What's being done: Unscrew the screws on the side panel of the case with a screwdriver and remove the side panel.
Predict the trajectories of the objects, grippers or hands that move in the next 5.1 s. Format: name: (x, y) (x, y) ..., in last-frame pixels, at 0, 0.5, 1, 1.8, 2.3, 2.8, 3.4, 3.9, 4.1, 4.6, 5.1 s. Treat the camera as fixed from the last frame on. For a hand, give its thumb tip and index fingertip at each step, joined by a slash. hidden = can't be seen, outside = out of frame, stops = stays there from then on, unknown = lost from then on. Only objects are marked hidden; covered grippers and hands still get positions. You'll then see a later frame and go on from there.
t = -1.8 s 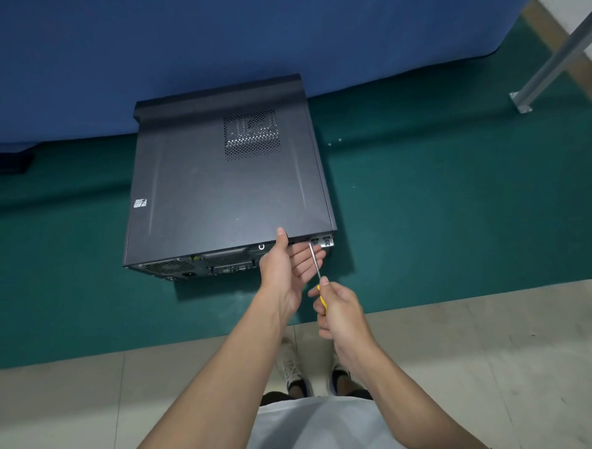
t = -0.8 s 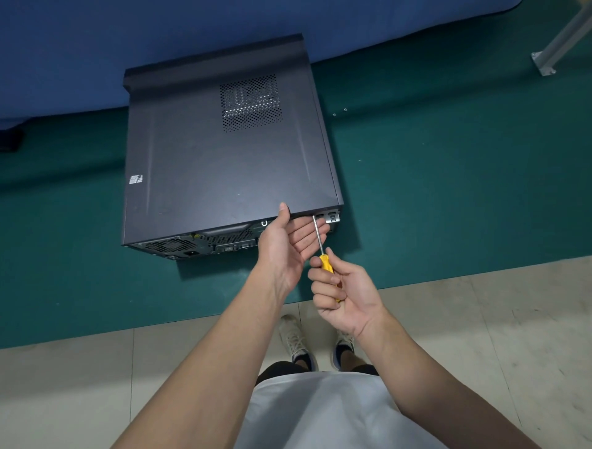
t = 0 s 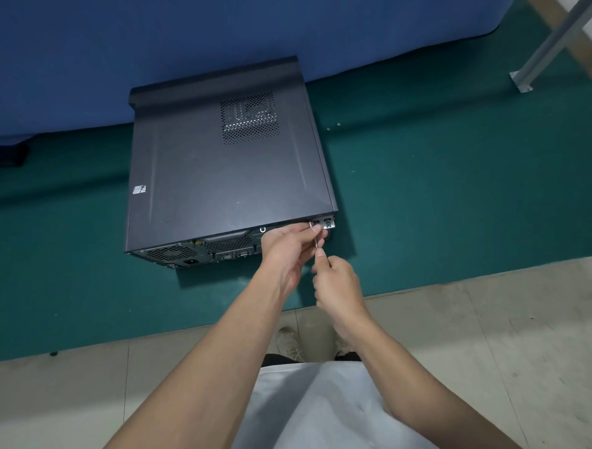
yellow-handled screwdriver: (317, 245) (317, 263) (315, 265) (318, 267) stops
right hand: (318, 246)/(314, 270) (309, 271)/(308, 277) (309, 276)/(309, 277) (311, 288)/(305, 287) (311, 286)/(304, 288) (314, 289)/(308, 282) (311, 293)/(315, 278) (313, 286)/(314, 281) stops

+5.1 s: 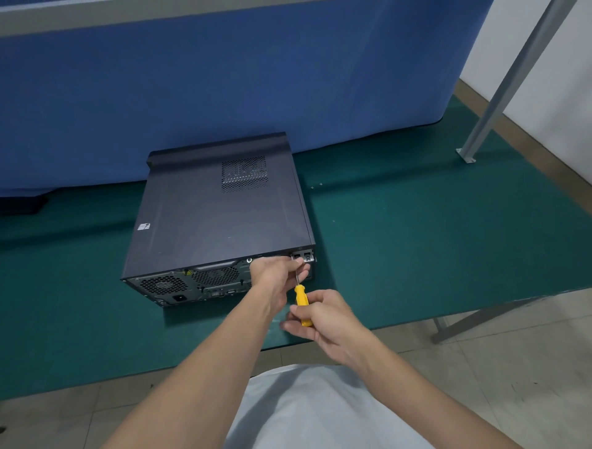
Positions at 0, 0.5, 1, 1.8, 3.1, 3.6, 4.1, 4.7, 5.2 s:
yellow-handled screwdriver: (301, 291) (300, 292) (300, 291) (305, 291) (339, 194) (316, 185) (321, 186) (327, 234) (333, 242)
small dark screw: hidden hidden hidden (294, 262) hidden hidden hidden (307, 187) (307, 187)
left hand: (300, 265)/(296, 261) (299, 266)/(295, 261) (298, 263)/(298, 261) (295, 257)/(297, 260) (291, 191)/(271, 179) (289, 194)/(270, 182) (289, 194)/(270, 181) (290, 193)/(271, 181) (242, 237)/(232, 215)
right hand: (290, 310)/(290, 305) (292, 308)/(293, 307) (291, 304)/(292, 305) (304, 294)/(300, 298) (330, 198)/(329, 201) (311, 189)/(313, 192) (317, 192)/(317, 194) (330, 237)/(335, 236) (261, 249)/(261, 255)

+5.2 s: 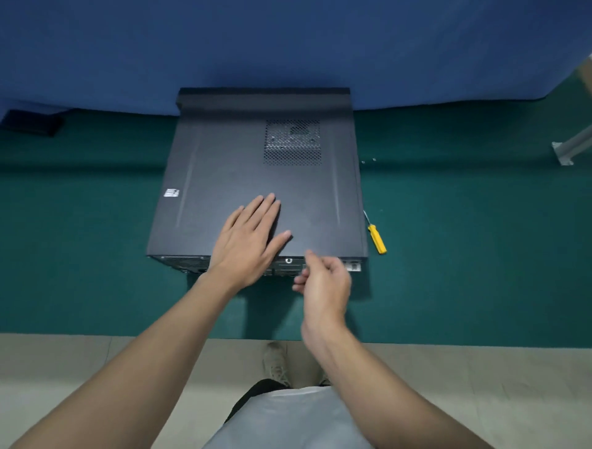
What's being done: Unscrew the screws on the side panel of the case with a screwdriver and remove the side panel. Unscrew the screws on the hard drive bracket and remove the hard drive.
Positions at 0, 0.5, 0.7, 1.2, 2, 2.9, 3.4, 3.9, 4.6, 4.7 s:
dark gray case side panel: (262, 174) (269, 177) (270, 175) (270, 179) (266, 161) (529, 150) (533, 207) (494, 220) stops
left hand: (286, 232)/(276, 198) (198, 250)/(203, 207) (192, 247)/(203, 209) (183, 252)/(205, 214) (166, 223)/(182, 193) (484, 216)/(486, 180) (488, 237)/(480, 221) (427, 275)/(432, 247) (401, 245)/(399, 240) (389, 225)/(375, 228)
right hand: (308, 253)/(308, 262) (250, 240)/(254, 256) (250, 232)/(255, 249) (247, 233)/(259, 240) (235, 218)/(275, 203) (566, 198)/(575, 187) (546, 244)/(545, 237) (496, 284)/(490, 279) (424, 242)/(421, 237) (405, 242)/(395, 239)

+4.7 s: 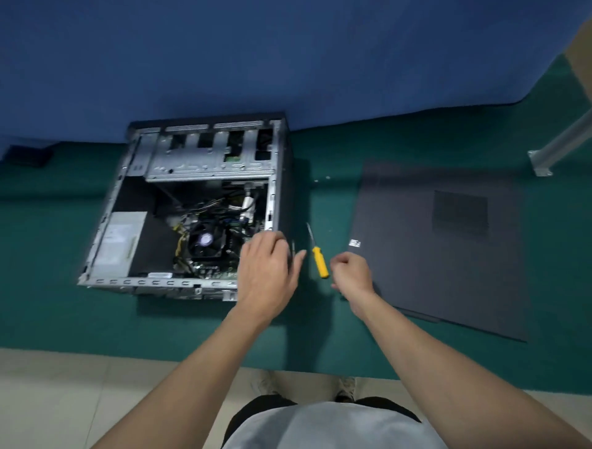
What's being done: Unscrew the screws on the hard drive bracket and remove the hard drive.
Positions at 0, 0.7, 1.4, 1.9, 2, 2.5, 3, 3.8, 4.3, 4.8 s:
yellow-handled screwdriver: (316, 252) (316, 259) (320, 274) (311, 165) (303, 144) (279, 135) (265, 136) (262, 148) (261, 141) (261, 142)
left hand: (301, 254)/(286, 258) (263, 274)/(266, 238) (267, 256)/(266, 243) (282, 209)/(270, 161) (282, 211)/(271, 163) (276, 216)/(274, 168) stops
right hand: (337, 267)/(326, 264) (323, 279)/(319, 273) (321, 292)/(326, 281) (324, 164)/(320, 158) (314, 141)/(311, 137) (279, 121)/(280, 126) (267, 123)/(270, 126) (262, 130)/(261, 127) (256, 122)/(266, 123) (251, 115)/(265, 123)

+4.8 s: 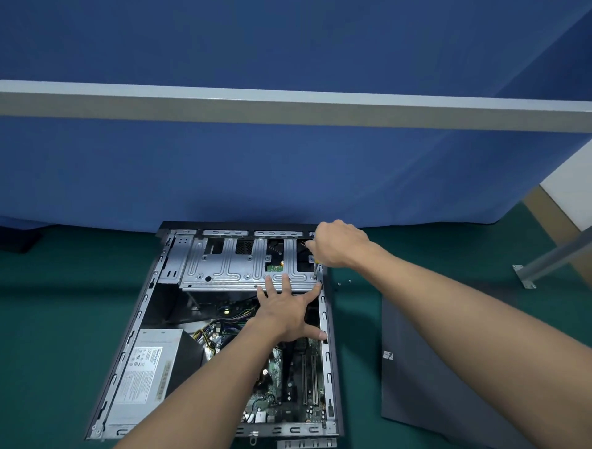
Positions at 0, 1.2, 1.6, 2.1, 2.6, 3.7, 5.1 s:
right hand: (309, 238)/(326, 249) (320, 246)/(321, 247) (317, 243)/(322, 246) (322, 248)/(315, 251) (313, 253)/(315, 249) (317, 242)/(325, 246) (300, 234)/(325, 243)

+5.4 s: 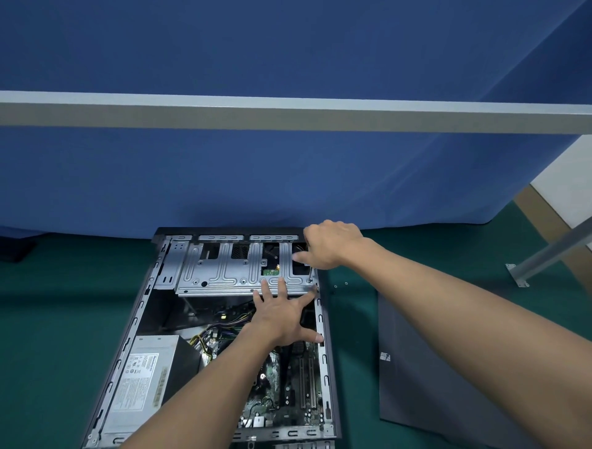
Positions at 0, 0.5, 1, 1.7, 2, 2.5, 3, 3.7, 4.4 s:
yellow-handled screwdriver: (311, 270) (313, 265) (312, 265) (309, 261) (311, 251) (358, 249) (373, 271) (363, 282) (340, 288)
small silver screw: (310, 281) (311, 281) (310, 280) (310, 281) (309, 281) (316, 275) (324, 269) (342, 277) hidden
left hand: (323, 337)/(314, 284) (322, 337)/(313, 284) (322, 337)/(313, 284) (305, 278)/(301, 269) (307, 279)/(304, 273) (310, 275)/(307, 273) (322, 267)/(323, 267) (338, 279)/(343, 281) (306, 285)/(299, 263)
right hand: (299, 250)/(314, 248) (313, 244)/(320, 245) (305, 237)/(325, 244) (296, 237)/(314, 243) (304, 249)/(308, 245) (366, 238)/(369, 246) (357, 263)/(361, 270) (347, 276)/(347, 280) (345, 294)/(342, 295)

